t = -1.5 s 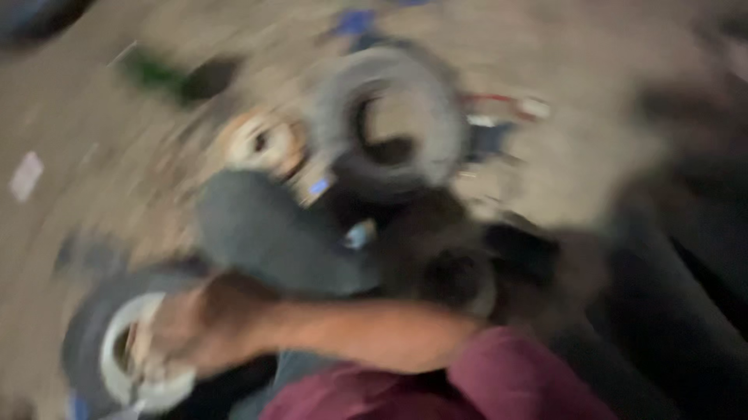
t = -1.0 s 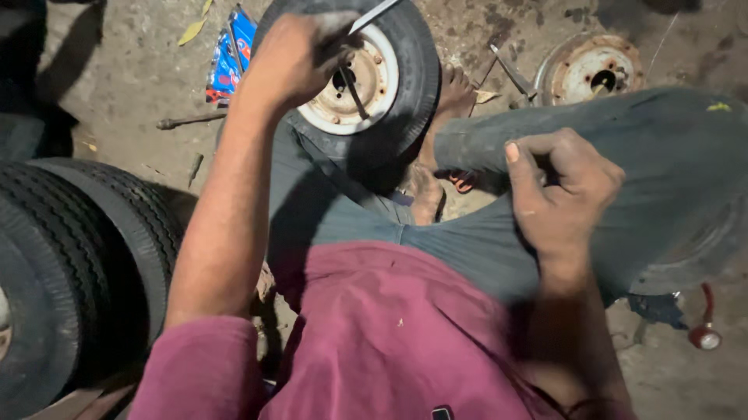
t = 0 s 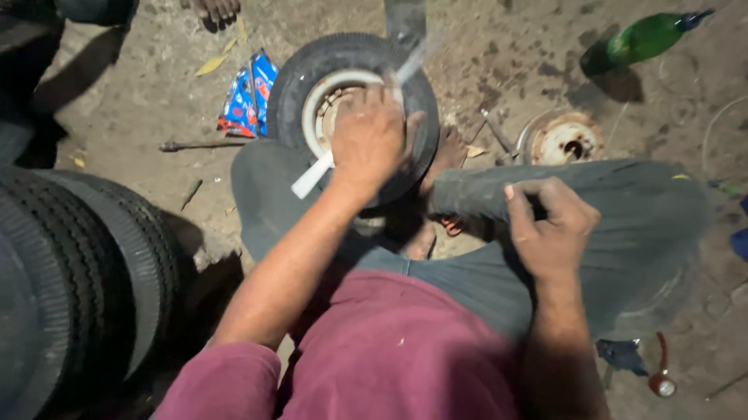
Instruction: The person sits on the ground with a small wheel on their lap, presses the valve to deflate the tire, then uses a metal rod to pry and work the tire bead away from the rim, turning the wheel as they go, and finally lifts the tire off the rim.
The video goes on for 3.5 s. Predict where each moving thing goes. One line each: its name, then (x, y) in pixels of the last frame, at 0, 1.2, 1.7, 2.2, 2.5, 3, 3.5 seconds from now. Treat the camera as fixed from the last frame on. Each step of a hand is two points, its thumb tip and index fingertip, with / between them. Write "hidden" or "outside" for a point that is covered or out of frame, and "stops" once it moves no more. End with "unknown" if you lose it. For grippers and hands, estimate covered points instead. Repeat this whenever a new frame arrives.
T-wrench with silver handle: (362, 123) (372, 99) (367, 95) (379, 136) (374, 103) (358, 117) (358, 115)
left hand: (414, 114)/(386, 82) (395, 79)/(404, 59) (297, 82)/(300, 95) (409, 44)/(403, 17) (373, 153)/(381, 102) (301, 144)/(291, 127) outside
right hand: (512, 188)/(519, 195) (425, 81)/(440, 72) (438, 79)/(458, 59) (343, 192)/(354, 190) (398, 157)/(406, 148) (408, 39)/(423, 45) (347, 198)/(359, 200)

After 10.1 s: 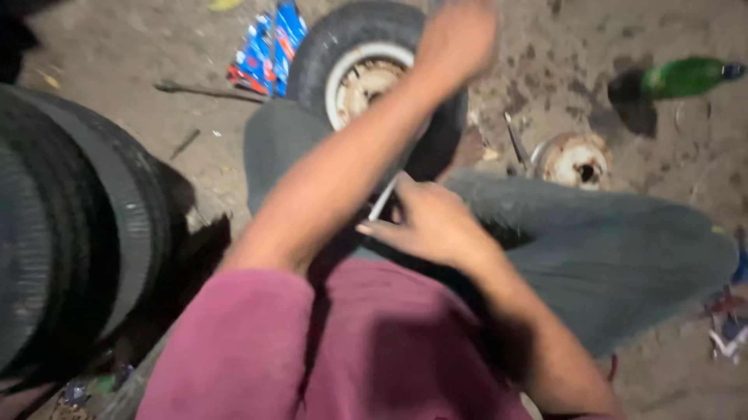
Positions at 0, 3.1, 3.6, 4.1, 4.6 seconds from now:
T-wrench with silver handle: (390, 187) (401, 91) (399, 97) (389, 76) (389, 113)

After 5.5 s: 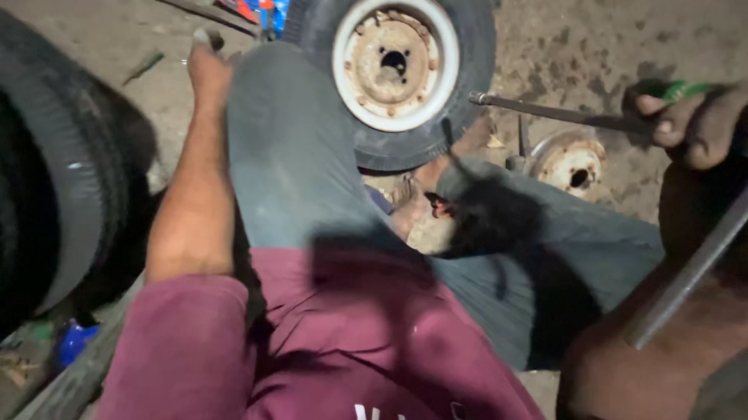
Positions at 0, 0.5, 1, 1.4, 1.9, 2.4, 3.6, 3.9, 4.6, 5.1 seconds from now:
T-wrench with silver handle: (631, 126) (581, 144) (483, 125) (456, 175) stops
dark T-wrench with socket-ended handle: (216, 16) (216, 16) (178, 7) (426, 81) (437, 84) (408, 73) (381, 110) (385, 93) (383, 116) (379, 127)
left hand: (227, 24)/(221, 18) (257, 44)/(243, 55) outside/(196, 9) (410, 76)/(408, 64) (307, 76)/(312, 73) (331, 84)/(331, 88) (404, 46)/(389, 10) (428, 106)/(459, 76) (415, 33)/outside (424, 142)/(440, 111)
right hand: outside/(700, 152) (635, 108)/(591, 144) (465, 106)/(481, 115) (476, 91)/(467, 60) (444, 91)/(452, 91) (415, 107)/(424, 102) (414, 108)/(409, 83) (478, 85)/(507, 49) (382, 200)/(390, 186) (457, 115)/(471, 76)

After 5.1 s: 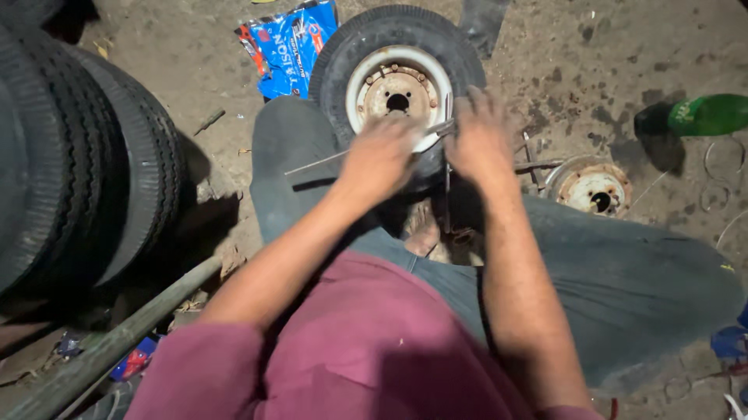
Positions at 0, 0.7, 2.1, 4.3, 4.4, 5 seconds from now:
dark T-wrench with socket-ended handle: (380, 145) (374, 142) (384, 114) hidden hidden (405, 94)
left hand: (416, 151)/(426, 122) (437, 33)/outside outside unknown
right hand: (452, 135)/(459, 100) (363, 174)/(359, 164) (402, 162)/(415, 159) (319, 188)/(329, 186) (306, 182)/(314, 173) (450, 44)/(479, 29)

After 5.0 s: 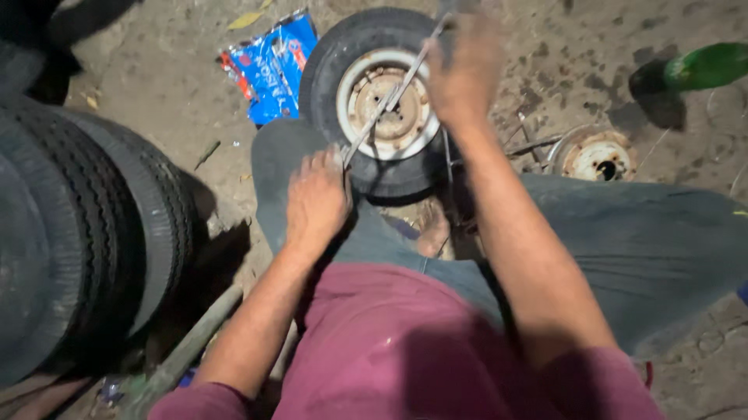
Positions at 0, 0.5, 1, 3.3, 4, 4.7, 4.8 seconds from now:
dark T-wrench with socket-ended handle: (395, 99) (369, 107) hidden hidden (382, 128) (373, 118) (376, 119)
left hand: (347, 176)/(334, 149) (276, 27)/(265, 24) outside (444, 36)/(435, 3) (380, 180)/(356, 151) (346, 139)/(322, 123) (344, 135)/(319, 117)
right hand: (432, 43)/(458, 23) (418, 116)/(457, 103) (345, 209)/(346, 186) (347, 213)/(352, 201) (382, 61)/(398, 59) (409, 118)/(435, 88) (410, 120)/(432, 90)

